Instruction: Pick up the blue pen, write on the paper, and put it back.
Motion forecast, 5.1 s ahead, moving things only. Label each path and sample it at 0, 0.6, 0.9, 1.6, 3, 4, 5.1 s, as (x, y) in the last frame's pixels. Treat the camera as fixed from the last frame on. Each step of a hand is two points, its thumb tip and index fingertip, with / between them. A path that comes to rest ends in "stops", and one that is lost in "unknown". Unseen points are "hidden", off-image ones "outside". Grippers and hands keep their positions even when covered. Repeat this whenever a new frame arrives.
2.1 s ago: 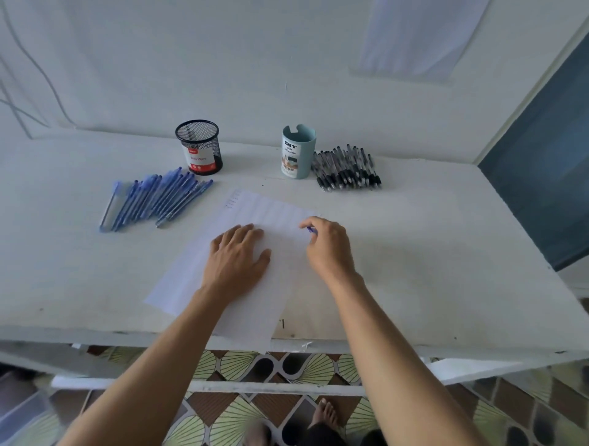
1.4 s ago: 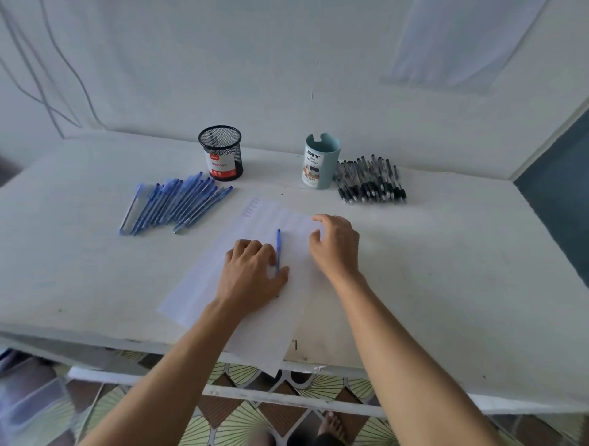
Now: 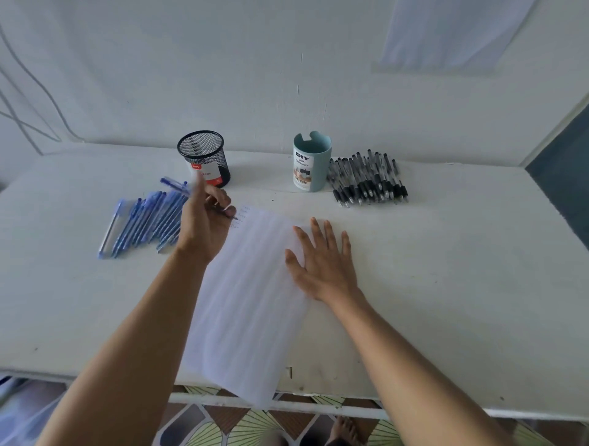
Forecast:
blue ballpoint pen: (199, 198) (201, 203) (204, 201) (208, 202) (211, 198) (214, 212) hidden
left hand: (196, 171)/(217, 199) (219, 213)/(217, 213) (215, 217)/(213, 216) (215, 219)/(215, 217) (207, 182)/(220, 188) (220, 216)/(217, 215) (205, 178)/(202, 149)

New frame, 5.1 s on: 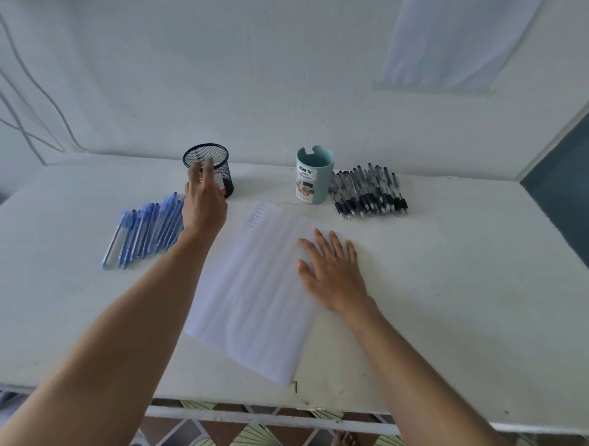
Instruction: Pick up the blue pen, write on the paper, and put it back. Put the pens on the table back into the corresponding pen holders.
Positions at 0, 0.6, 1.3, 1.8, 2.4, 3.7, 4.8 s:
black mesh pen holder: (209, 171) (260, 199) (269, 220) stops
bunch of black pens: (345, 194) (345, 194) (345, 194) (345, 194) (356, 188) (351, 206) (335, 218)
bunch of black pens: (395, 191) (395, 191) (395, 191) (395, 191) (392, 192) (415, 211) (403, 220)
left hand: (210, 190)/(207, 162) (252, 206)/(253, 199) (295, 236)/(302, 216) (379, 215)/(374, 204) (365, 185)/(344, 177) (352, 207)/(342, 201) (352, 207)/(346, 228)
right hand: (303, 261)/(301, 238) (302, 260)/(304, 237) (317, 250)/(318, 231) (421, 205)/(417, 197) (374, 181)/(393, 176) (413, 215)/(421, 212) (383, 213)/(390, 210)

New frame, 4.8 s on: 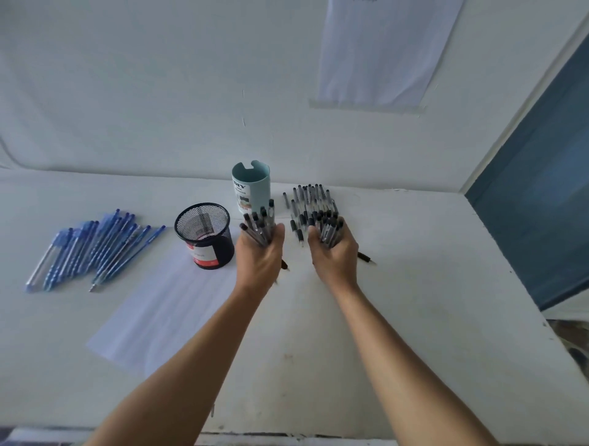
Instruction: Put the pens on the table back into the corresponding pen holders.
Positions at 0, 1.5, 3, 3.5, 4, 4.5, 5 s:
bunch of black pens: (262, 235) (173, 221) (190, 212) (195, 212) (174, 220) stops
bunch of black pens: (330, 235) (205, 198) (213, 210) (212, 209) (204, 209) stops
left hand: (279, 224)/(274, 245) (133, 196)/(156, 189) (218, 212)/(198, 182) (208, 200)/(193, 190) (268, 194)/(269, 186) (299, 203)/(283, 201) (321, 190)/(284, 198)
right hand: (312, 228)/(318, 225) (184, 186)/(196, 198) (198, 261)/(210, 227) (205, 262)/(209, 226) (303, 227)/(287, 218) (329, 245)/(327, 241) (343, 197)/(360, 205)

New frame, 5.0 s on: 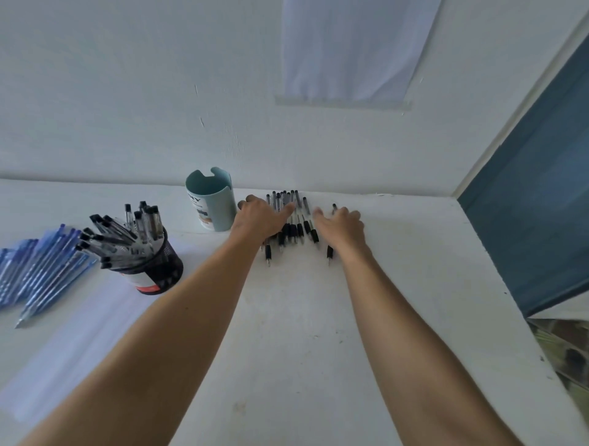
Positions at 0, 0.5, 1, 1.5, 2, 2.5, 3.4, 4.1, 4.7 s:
bunch of black pens: (274, 225) (267, 229) (267, 228) (267, 231) (267, 232) (269, 223) (266, 239) (42, 179) (95, 228)
bunch of black pens: (304, 219) (300, 221) (301, 223) (299, 225) (311, 220) (323, 205) (324, 234) (205, 205) (180, 211)
left hand: (292, 200)/(254, 207) (269, 221)/(257, 229) (279, 218)/(259, 223) (277, 223)/(261, 225) (285, 226)/(265, 224) (269, 224)/(266, 221) (287, 239)/(268, 243) (101, 160)/(74, 161) (93, 174)/(115, 181)
right hand: (318, 208)/(339, 214) (282, 219)/(313, 205) (280, 227)/(312, 205) (292, 231)/(300, 221) (316, 230)/(320, 221) (319, 228)/(320, 222) (298, 222)/(316, 224) (169, 183)/(191, 193) (153, 183)/(170, 195)

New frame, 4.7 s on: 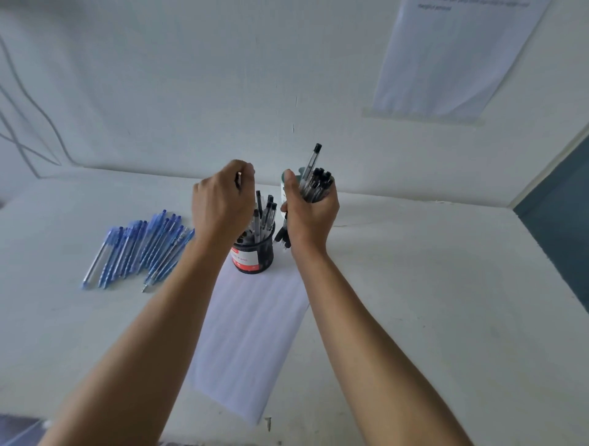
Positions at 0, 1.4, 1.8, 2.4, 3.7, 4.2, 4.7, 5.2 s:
bunch of black pens: (242, 207) (227, 215) (227, 215) hidden hidden hidden hidden hidden
bunch of black pens: (305, 199) (253, 192) (248, 198) (250, 198) (257, 202) (257, 203) (257, 205) (259, 212)
left hand: (240, 164)/(248, 172) (194, 177)/(231, 183) (199, 175)/(225, 171) (268, 232)/(240, 192) (233, 187)/(225, 163) (241, 160)/(254, 157) (242, 165)/(254, 186) (249, 181)/(264, 182)
right hand: (286, 174)/(298, 185) (233, 183)/(239, 194) (225, 189)/(242, 182) (266, 258)/(255, 224) (244, 266)/(261, 221) stops

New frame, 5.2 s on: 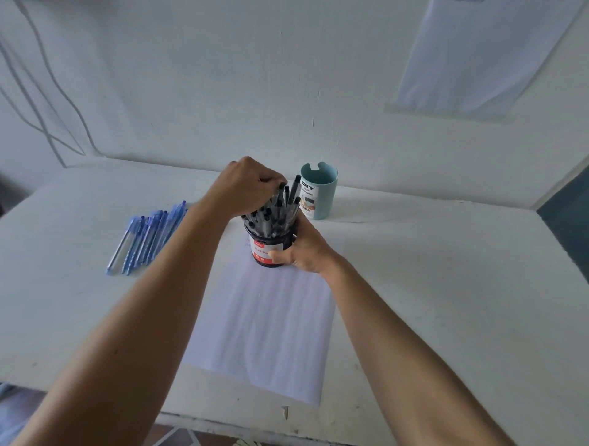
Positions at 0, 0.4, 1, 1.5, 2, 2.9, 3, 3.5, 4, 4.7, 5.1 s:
black mesh pen holder: (271, 243) (271, 243) (272, 244) (273, 243) (274, 243) (272, 243) (271, 243) (318, 241) (342, 236) stops
teal plastic pen holder: (318, 191) (318, 191) (318, 191) (318, 191) (318, 191) (318, 191) (318, 191) (318, 191) (318, 191) (317, 192) (295, 207)
bunch of black pens: (280, 204) (281, 209) (275, 203) (277, 203) (285, 208) (275, 209) (273, 208) (322, 207) (351, 204) stops
left hand: (271, 174)/(285, 175) (296, 178)/(300, 174) (293, 219)/(253, 157) (289, 205)/(265, 174) (283, 189)/(284, 173) (257, 182)/(273, 179) (228, 189)/(247, 183) (287, 261)/(278, 239) (297, 257)/(282, 232) (302, 207)/(316, 178) (285, 208)/(284, 200)
right hand: (264, 258)/(276, 216) (263, 259)/(275, 214) (268, 258)/(275, 222) (268, 259)/(277, 224) (265, 259)/(278, 223) (261, 257)/(277, 222) (259, 255)/(276, 222) (301, 244)/(324, 225) (328, 241)/(352, 220) (326, 263)/(368, 243) (326, 263)/(369, 242)

